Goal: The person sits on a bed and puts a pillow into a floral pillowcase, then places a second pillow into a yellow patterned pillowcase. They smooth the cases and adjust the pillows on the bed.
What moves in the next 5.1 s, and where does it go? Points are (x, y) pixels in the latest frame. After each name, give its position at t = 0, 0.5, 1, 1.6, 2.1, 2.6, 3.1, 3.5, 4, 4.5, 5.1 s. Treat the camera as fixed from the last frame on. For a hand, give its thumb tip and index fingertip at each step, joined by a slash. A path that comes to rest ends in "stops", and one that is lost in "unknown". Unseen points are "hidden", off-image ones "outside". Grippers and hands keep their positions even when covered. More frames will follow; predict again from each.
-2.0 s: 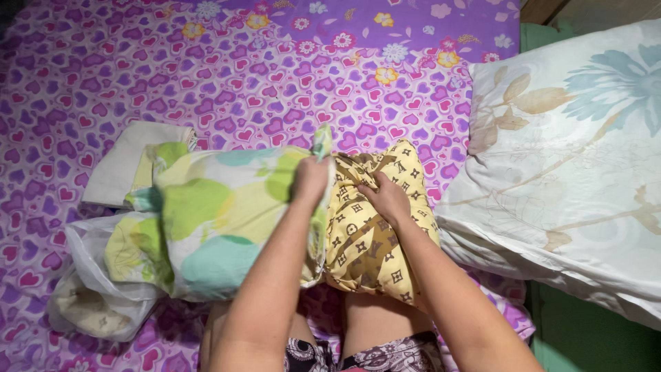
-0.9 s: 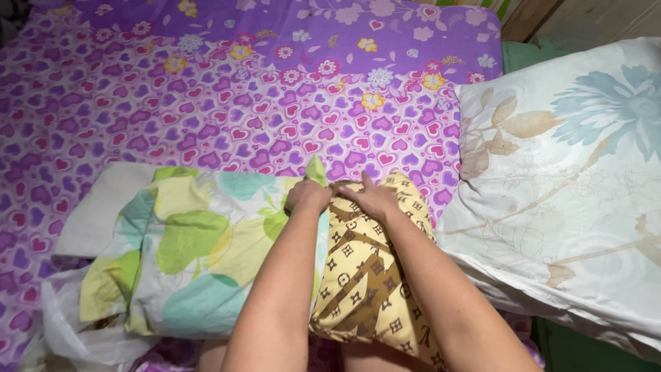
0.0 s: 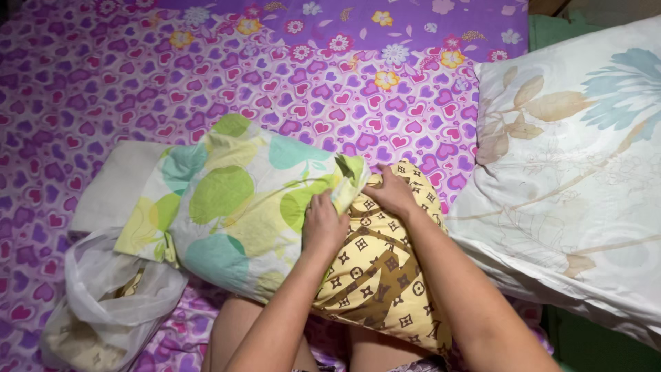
green and teal apple-print pillowcase: (243, 205) (250, 131) (220, 234) (224, 237) (226, 233) (228, 241) (227, 246) (222, 235) (190, 223) (211, 212) (254, 166)
yellow and brown monogram pillow: (377, 258) (436, 181) (378, 251) (389, 272) (381, 271) (400, 277) (383, 271) (381, 274) (404, 240) (404, 243) (401, 211)
left hand: (347, 215)/(328, 191) (341, 198)/(348, 194) (343, 322)/(332, 319) (313, 289)/(302, 279) (315, 254)/(300, 237) (366, 280)/(361, 274) (334, 293)/(326, 289) (325, 200)/(308, 177) (306, 232)/(283, 220) (326, 213)/(322, 205) (323, 223)/(319, 212)
right hand: (364, 190)/(374, 171) (407, 182)/(407, 176) (349, 345)/(346, 302) (335, 287)/(330, 260) (342, 224)/(338, 192) (347, 247)/(339, 218) (340, 192)/(358, 165) (346, 196)/(347, 187) (350, 246)/(333, 239) (337, 234)/(331, 216) (368, 203)/(382, 167)

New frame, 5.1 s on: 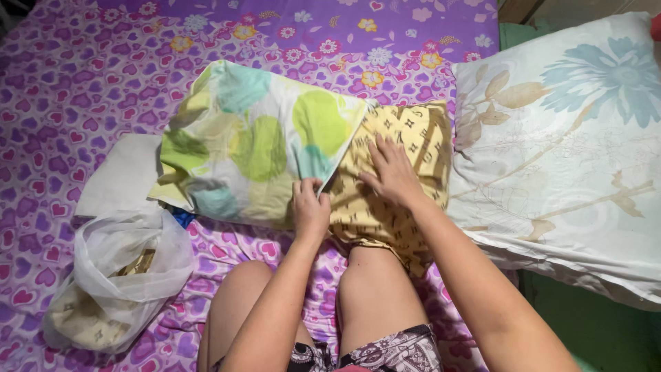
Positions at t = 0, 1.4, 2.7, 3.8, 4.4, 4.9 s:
green and teal apple-print pillowcase: (256, 145) (258, 168) (254, 144) (259, 161) (263, 153) (243, 166)
yellow and brown monogram pillow: (390, 181) (387, 195) (369, 180) (380, 175) (380, 186) (363, 195)
left hand: (321, 193)/(317, 183) (348, 201)/(331, 185) (331, 247)/(327, 243) (323, 231)/(325, 227) (334, 208)/(323, 193) (315, 161)/(308, 151)
right hand: (360, 175)/(372, 142) (396, 166)/(425, 151) (409, 208)/(405, 198) (318, 209)/(316, 200) (350, 175)/(357, 151) (347, 161)/(352, 160)

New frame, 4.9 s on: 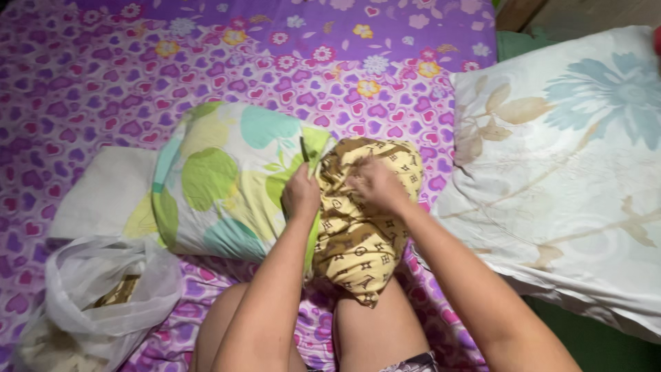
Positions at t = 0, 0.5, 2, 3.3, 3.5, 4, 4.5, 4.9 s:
green and teal apple-print pillowcase: (236, 184) (250, 160) (226, 189) (220, 181) (226, 184) (270, 189) (282, 192) (283, 192)
yellow and brown monogram pillow: (364, 217) (386, 188) (419, 186) (410, 204) (412, 216) (408, 155) (417, 186) (417, 187)
left hand: (313, 178)/(307, 167) (334, 143)/(334, 137) (380, 196)/(377, 187) (372, 216)/(368, 189) (373, 202)/(378, 173) (393, 274)/(380, 233) (259, 252)/(248, 246) (259, 255)/(238, 255)
right hand: (347, 180)/(352, 178) (360, 134)/(366, 125) (362, 190)/(358, 179) (394, 213)/(394, 144) (390, 173)/(374, 153) (398, 222)/(389, 210) (377, 234)/(380, 219) (360, 231)/(381, 203)

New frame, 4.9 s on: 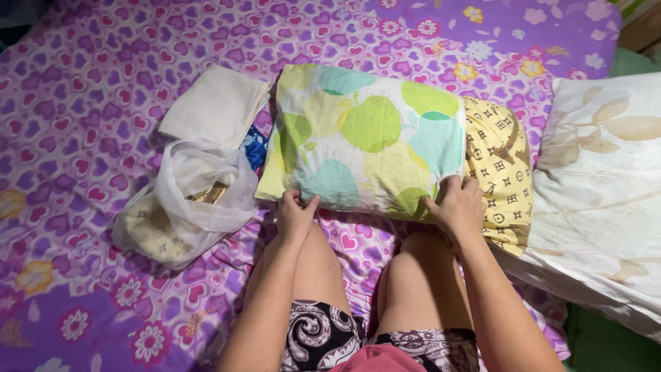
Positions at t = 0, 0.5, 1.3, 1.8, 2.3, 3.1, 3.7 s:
green and teal apple-print pillowcase: (364, 143) (358, 141) (350, 186) (344, 178) (339, 182) (382, 121) (358, 157)
yellow and brown monogram pillow: (496, 170) (491, 173) (482, 246) (476, 239) (470, 243) (517, 152) (500, 178)
left hand: (318, 199)/(297, 194) (316, 184)/(294, 177) (293, 219)/(276, 212) (298, 228)/(293, 229) (312, 188)/(305, 185) (345, 112)/(342, 111) (321, 101)/(317, 96)
right hand: (423, 200)/(451, 179) (470, 180)/(479, 178) (333, 198)/(317, 190) (332, 201)/(325, 190) (376, 115)/(370, 109) (401, 98)/(387, 71) (360, 120)/(359, 93)

